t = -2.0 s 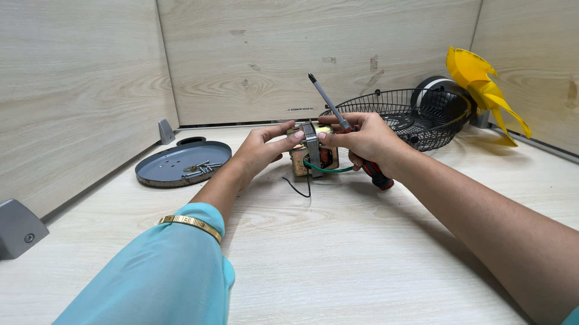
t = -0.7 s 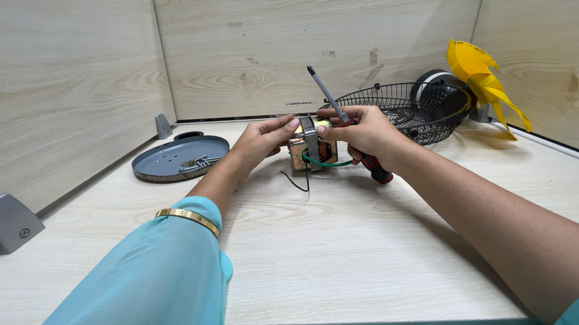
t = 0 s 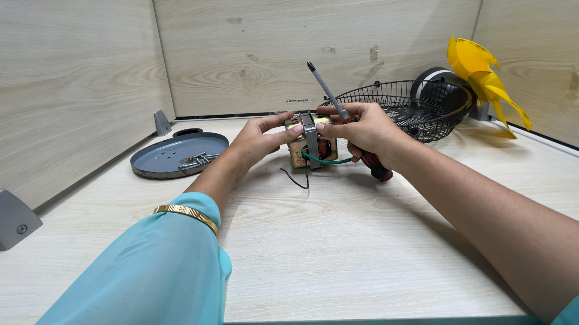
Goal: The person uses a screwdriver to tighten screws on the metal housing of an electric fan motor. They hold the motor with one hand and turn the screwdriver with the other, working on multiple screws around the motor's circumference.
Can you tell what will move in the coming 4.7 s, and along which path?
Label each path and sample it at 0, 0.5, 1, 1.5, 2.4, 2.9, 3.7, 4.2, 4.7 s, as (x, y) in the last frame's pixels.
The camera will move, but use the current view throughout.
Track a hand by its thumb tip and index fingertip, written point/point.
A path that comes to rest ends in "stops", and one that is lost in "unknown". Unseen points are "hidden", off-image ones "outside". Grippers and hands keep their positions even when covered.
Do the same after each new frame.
left hand: (304, 130)/(292, 117) (304, 130)/(292, 117) (304, 133)/(292, 117) (306, 134)/(292, 117) (299, 120)/(295, 116) (301, 122)/(293, 115) (307, 134)/(299, 129) stops

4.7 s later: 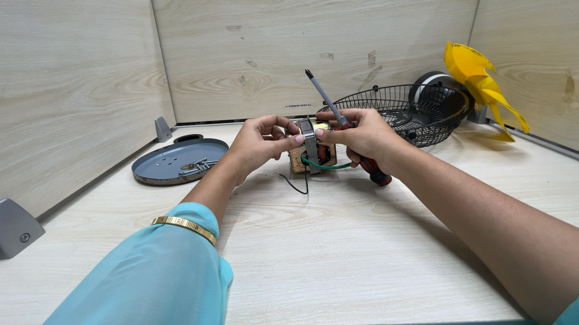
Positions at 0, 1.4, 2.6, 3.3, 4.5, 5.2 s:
left hand: (306, 140)/(297, 136) (303, 144)/(295, 139) (299, 135)/(295, 131) (301, 136)/(291, 136) (293, 128)/(290, 131) (228, 123)/(225, 126)

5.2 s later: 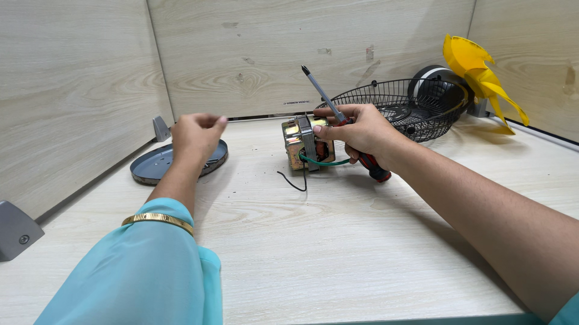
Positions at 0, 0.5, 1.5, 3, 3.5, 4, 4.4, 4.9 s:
metal fan motor with wires: (308, 143) (309, 143) (310, 142) (311, 144) (299, 137) (294, 143) (290, 143) (281, 141)
screwdriver with red and black handle: (347, 126) (354, 119) (364, 103) (354, 132) (348, 132) (357, 82) (346, 106) (349, 121)
left hand: (227, 121)/(223, 124) (303, 135)/(291, 111) (300, 126)/(298, 116) (308, 126)/(293, 135) (309, 147)/(280, 106) (316, 157)/(297, 110) (309, 161)/(292, 114) (298, 158)/(283, 111)
right hand: (313, 133)/(316, 121) (319, 127)/(325, 114) (335, 125)/(337, 120) (316, 130)/(330, 142) (316, 148)/(321, 128) (350, 97)/(342, 85) (351, 124)/(335, 102) (354, 132)/(334, 121)

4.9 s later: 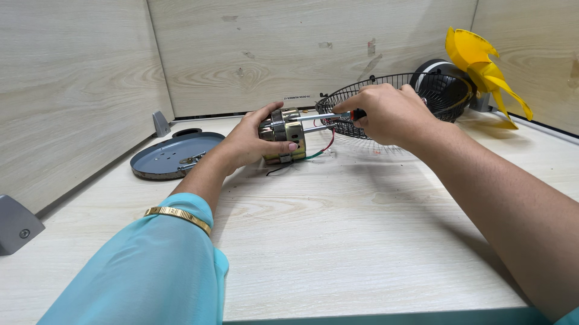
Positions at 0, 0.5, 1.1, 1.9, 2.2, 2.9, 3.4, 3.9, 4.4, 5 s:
metal fan motor with wires: (281, 135) (282, 136) (280, 136) (282, 136) (281, 136) (276, 136) (276, 136) (277, 136) (279, 136) (295, 137)
screwdriver with red and black handle: (351, 115) (353, 117) (349, 122) (353, 118) (352, 112) (347, 125) (346, 124) (346, 123) (358, 90) (338, 91)
left hand: (299, 152)/(284, 105) (302, 148)/(284, 103) (304, 150)/(283, 104) (304, 148)/(282, 104) (305, 147)/(282, 104) (299, 147)/(278, 104) (300, 148)/(278, 104) (301, 150)/(271, 97) (307, 148)/(269, 90) (310, 134)/(290, 107)
right hand: (355, 126)/(336, 115) (354, 130)/(334, 119) (338, 142)/(344, 125) (337, 130)/(335, 121) (331, 129)/(324, 111) (326, 130)/(333, 129) (322, 145)/(316, 120) (333, 146)/(320, 122) (345, 96)/(340, 85) (325, 96)/(330, 96)

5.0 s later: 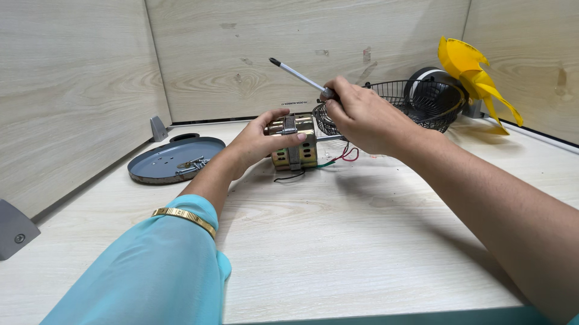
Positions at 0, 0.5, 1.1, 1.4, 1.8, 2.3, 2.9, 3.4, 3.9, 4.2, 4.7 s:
metal fan motor with wires: (292, 142) (291, 142) (278, 140) stops
screwdriver with red and black handle: (335, 97) (331, 128) (341, 131) (349, 126) (349, 126) (348, 126) (348, 124) (351, 123) (348, 129) (348, 130) (369, 100)
left hand: (307, 138)/(288, 112) (308, 148)/(287, 115) (293, 147)/(272, 112) (293, 146)/(271, 112) (293, 144)/(270, 111) (293, 145)/(270, 110) (291, 145)/(269, 110) (292, 146)/(269, 109) (290, 145)/(266, 109) (291, 144)/(267, 108) (295, 146)/(272, 110)
right hand: (322, 101)/(327, 101) (327, 139)/(323, 121) (334, 141)/(326, 125) (344, 138)/(334, 120) (344, 136)/(335, 121) (344, 139)/(336, 120) (344, 143)/(344, 127) (336, 139)/(325, 120) (339, 146)/(327, 124) (328, 136)/(335, 136) (349, 111)/(355, 109)

